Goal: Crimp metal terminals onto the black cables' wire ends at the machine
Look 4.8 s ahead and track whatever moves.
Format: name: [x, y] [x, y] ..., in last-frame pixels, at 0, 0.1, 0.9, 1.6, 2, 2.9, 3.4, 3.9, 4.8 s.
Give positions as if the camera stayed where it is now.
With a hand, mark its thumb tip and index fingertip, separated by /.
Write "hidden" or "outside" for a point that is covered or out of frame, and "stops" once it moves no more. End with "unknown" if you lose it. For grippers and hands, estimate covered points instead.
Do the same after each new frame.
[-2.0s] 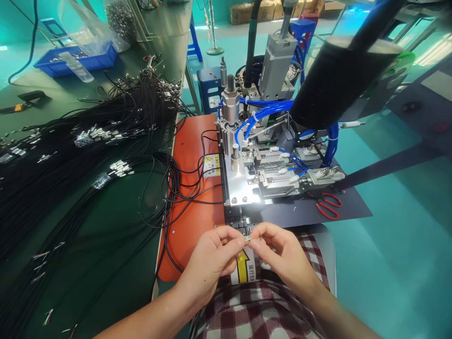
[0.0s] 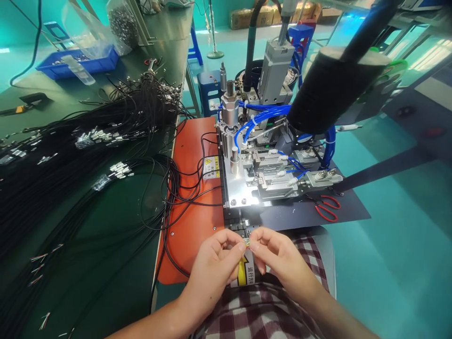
left hand: [250, 240]/[243, 251] [248, 239]/[242, 248] [247, 239]/[243, 248] [248, 242]/[244, 251] [249, 239]/[244, 250] [237, 233]/[243, 230] [238, 231]/[243, 225] stops
right hand: [249, 239]/[251, 249] [248, 237]/[248, 243] [251, 240]/[252, 247] [254, 243]/[256, 256] [251, 240]/[250, 245] [250, 218]/[255, 227] [250, 216]/[254, 226] [250, 218]/[254, 227] [252, 220]/[254, 228]

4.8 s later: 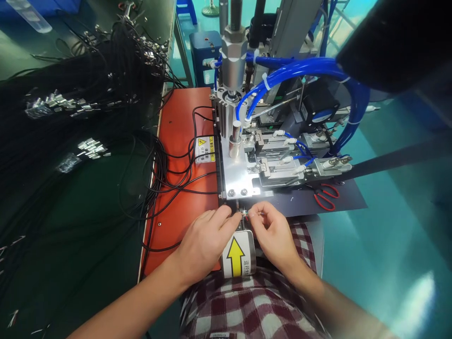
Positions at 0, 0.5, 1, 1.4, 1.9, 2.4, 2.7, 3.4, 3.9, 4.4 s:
left hand: [234, 226]/[240, 215] [233, 227]/[240, 217] [233, 228]/[240, 219] [230, 226]/[239, 220] [226, 227]/[238, 217] [229, 226]/[237, 217] [230, 226]/[237, 216] [226, 227]/[240, 215] [226, 230]/[242, 217] [195, 250]/[196, 222]

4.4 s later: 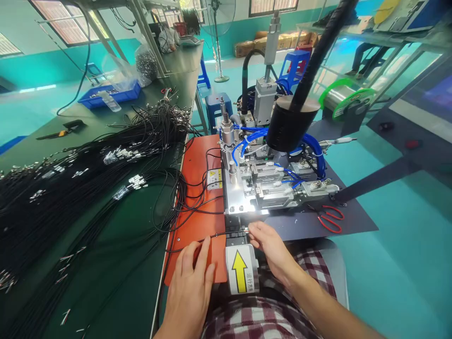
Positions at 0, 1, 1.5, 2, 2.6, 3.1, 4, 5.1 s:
black cable with colored wire ends: [172, 250] [175, 234] hidden hidden hidden hidden hidden hidden
black cable with colored wire ends: hidden hidden hidden [159, 241] [176, 236] [178, 234] stops
left hand: [208, 260]/[209, 236] [207, 246]/[212, 224] [199, 233]/[209, 233] [192, 300]/[192, 306] [242, 251]/[247, 237] [253, 251]/[247, 256] [246, 240]/[244, 247] [249, 239]/[245, 245]
right hand: [248, 223]/[254, 235] [273, 241]/[272, 251] [291, 252]/[293, 259] [230, 295]/[232, 286] [252, 243]/[249, 247] [254, 243]/[257, 252] [247, 245]/[253, 257] [249, 232]/[251, 240]

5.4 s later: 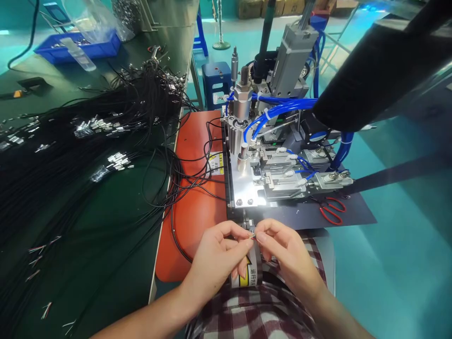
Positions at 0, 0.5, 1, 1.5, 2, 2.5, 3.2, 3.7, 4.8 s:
left hand: [256, 236]/[250, 242] [260, 239]/[251, 243] [255, 235]/[249, 243] [256, 235]/[249, 244] [262, 248]/[253, 253] [266, 264]/[257, 265] [255, 245]/[250, 252] [259, 252]/[253, 254] [262, 263]/[254, 261]
right hand: [255, 232]/[257, 239] [260, 235]/[261, 241] [256, 242]/[256, 237] [263, 250]/[253, 247] [259, 245]/[264, 255] [258, 252]/[263, 258] [257, 245]/[259, 250] [262, 243]/[263, 252] [272, 258]/[271, 266]

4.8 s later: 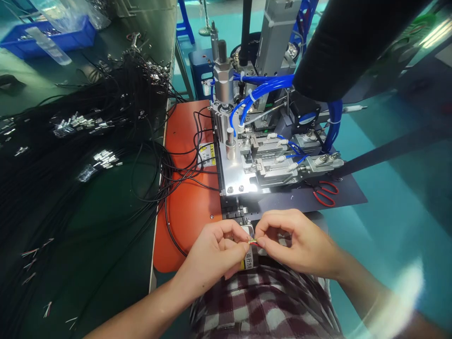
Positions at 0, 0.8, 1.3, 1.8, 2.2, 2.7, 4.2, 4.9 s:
left hand: [254, 247]/[246, 246] [259, 268]/[255, 265] [252, 260]/[252, 258] [252, 246]/[247, 247] [251, 243]/[245, 242] [245, 228]/[241, 237] [247, 231]/[241, 241] [248, 230]/[244, 239]
right hand: [264, 242]/[263, 249] [276, 259]/[266, 267] [270, 256]/[267, 263] [263, 241]/[264, 248] [258, 239]/[261, 248] [243, 239]/[248, 249] [245, 232]/[248, 237] [250, 236]/[253, 240]

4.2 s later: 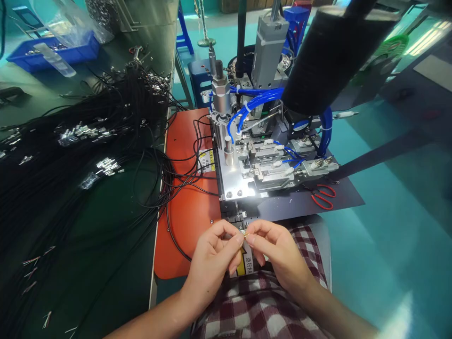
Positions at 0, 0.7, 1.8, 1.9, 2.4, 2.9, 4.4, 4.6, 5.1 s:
black cable with colored wire ends: [169, 226] [168, 227] [169, 227] [169, 227] [167, 228] [166, 228] [158, 232] stops
left hand: [246, 235]/[241, 244] [248, 234]/[243, 243] [247, 234]/[245, 243] [247, 234]/[243, 243] [245, 233]/[241, 241] [248, 236]/[243, 245] [238, 225]/[242, 224] [234, 222]/[244, 218] [237, 223]/[243, 216]
right hand: [245, 236]/[247, 241] [250, 240]/[252, 244] [250, 235]/[253, 244] [250, 235]/[251, 243] [244, 246]/[244, 250] [249, 237]/[250, 243] [250, 215]/[255, 224] [248, 209]/[253, 219] [248, 209]/[251, 218]

